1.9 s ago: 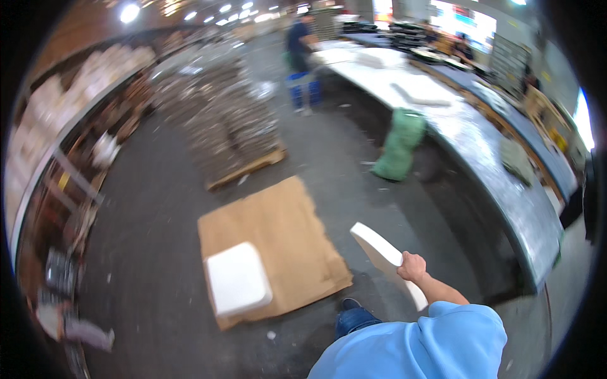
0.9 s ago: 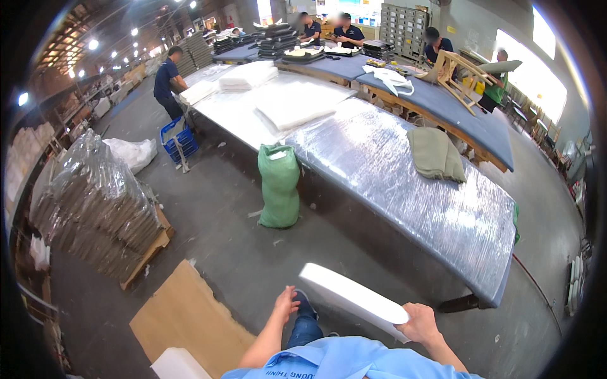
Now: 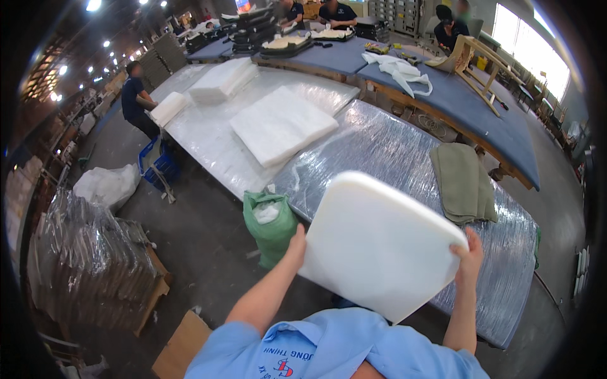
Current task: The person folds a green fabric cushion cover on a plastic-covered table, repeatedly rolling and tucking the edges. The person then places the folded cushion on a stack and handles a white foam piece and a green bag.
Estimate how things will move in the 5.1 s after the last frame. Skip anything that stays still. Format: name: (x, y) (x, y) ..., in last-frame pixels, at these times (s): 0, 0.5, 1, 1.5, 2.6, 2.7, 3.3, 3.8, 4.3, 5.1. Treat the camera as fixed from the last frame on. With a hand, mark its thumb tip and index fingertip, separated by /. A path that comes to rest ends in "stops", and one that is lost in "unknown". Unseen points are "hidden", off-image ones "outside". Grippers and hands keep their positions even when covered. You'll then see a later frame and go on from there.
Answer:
white foam cushion with rounded corners: (379, 244) (377, 214) (378, 216) (377, 217) (382, 212) stops
strip of white fiber batting: (267, 212) (267, 212) (267, 212) (274, 215) (258, 191) (257, 191) (271, 196) (265, 187) (246, 191) (244, 188)
left hand: (303, 223)/(311, 234) (319, 215)/(314, 218) (322, 222)/(317, 220) (272, 218)/(273, 216) (246, 189)/(261, 187) (245, 188)/(260, 183) (260, 191)/(268, 191) (250, 177)/(259, 177) (230, 185)/(237, 184) (231, 180)/(237, 180)
right hand: (454, 248)/(466, 229) (427, 234)/(433, 236) (411, 255)/(412, 257) (383, 231)/(387, 225) (294, 207)/(298, 202) (276, 205)/(280, 200) (288, 208)/(291, 204) (286, 194)/(285, 191) (268, 207)/(266, 188) (247, 183)/(250, 183)

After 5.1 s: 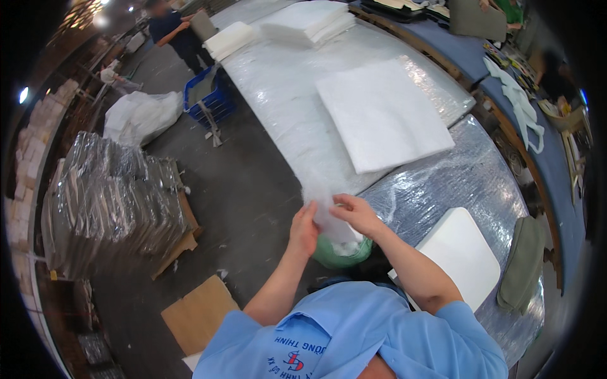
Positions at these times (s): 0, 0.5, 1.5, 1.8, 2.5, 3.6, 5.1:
strip of white fiber batting: (327, 213) (359, 211) (421, 261) (416, 260) (427, 283) (437, 278) (451, 255)
left hand: (313, 201)/(319, 197) (353, 205)/(356, 206) (419, 267)/(421, 265) (418, 267)/(420, 262) (423, 284)/(422, 275) (437, 277)/(435, 278) (454, 249)/(450, 252)
right hand: (333, 209)/(334, 202) (368, 211)/(364, 216) (432, 260)/(425, 262) (429, 257)/(423, 261) (456, 267)/(451, 252) (444, 273)/(436, 264) (457, 263)/(450, 258)

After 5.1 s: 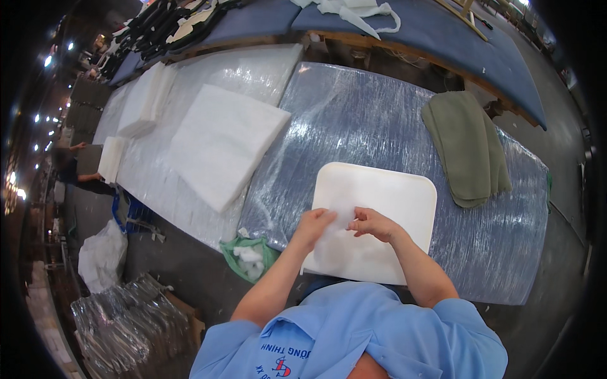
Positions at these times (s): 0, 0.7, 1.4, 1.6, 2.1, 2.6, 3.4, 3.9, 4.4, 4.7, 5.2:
strip of white fiber batting: (339, 220) (345, 209) (338, 195) (334, 184) (339, 180) (340, 175) (340, 182) (339, 182) (341, 181) (339, 181) (330, 190)
left hand: (336, 213)/(337, 216) (336, 214)/(334, 208) (314, 196)/(310, 188) (319, 204)/(320, 201) (339, 182)/(343, 180) (339, 185)/(338, 177) (342, 186)/(340, 177) (343, 186)/(340, 178) (342, 185)/(340, 176) (341, 185)/(341, 177) (308, 188)/(317, 183)
right hand: (346, 225)/(343, 220) (356, 198)/(353, 203) (346, 189)/(348, 190) (339, 176)/(342, 176) (344, 173)/(347, 169) (343, 162)/(341, 159) (320, 156)/(329, 168) (319, 157)/(328, 167) (314, 155)/(326, 168) (316, 146)/(326, 161) (332, 159)/(335, 175)

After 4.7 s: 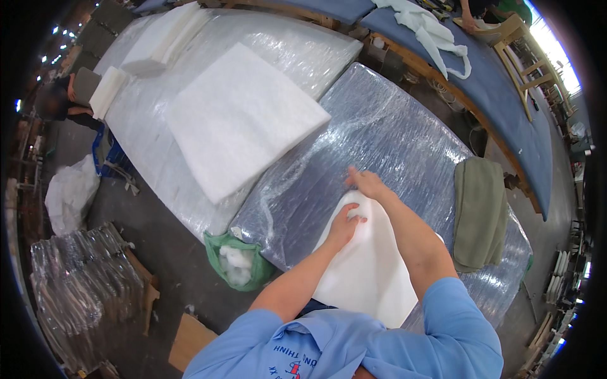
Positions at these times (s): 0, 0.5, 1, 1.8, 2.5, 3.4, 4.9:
strip of white fiber batting: (357, 210) (347, 220) (366, 248) (401, 265) (439, 242) (434, 235) (434, 241)
left hand: (358, 216)/(359, 207) (326, 211)/(333, 205) (361, 260)/(363, 254) (396, 273)/(398, 268) (410, 261)/(410, 251) (421, 264)/(433, 247) (421, 254)/(434, 240)
right hand: (348, 167)/(348, 183) (362, 189)/(357, 204) (381, 233)/(374, 234) (413, 274)/(419, 258) (435, 241)/(435, 244) (435, 234)/(432, 235) (437, 244)/(437, 237)

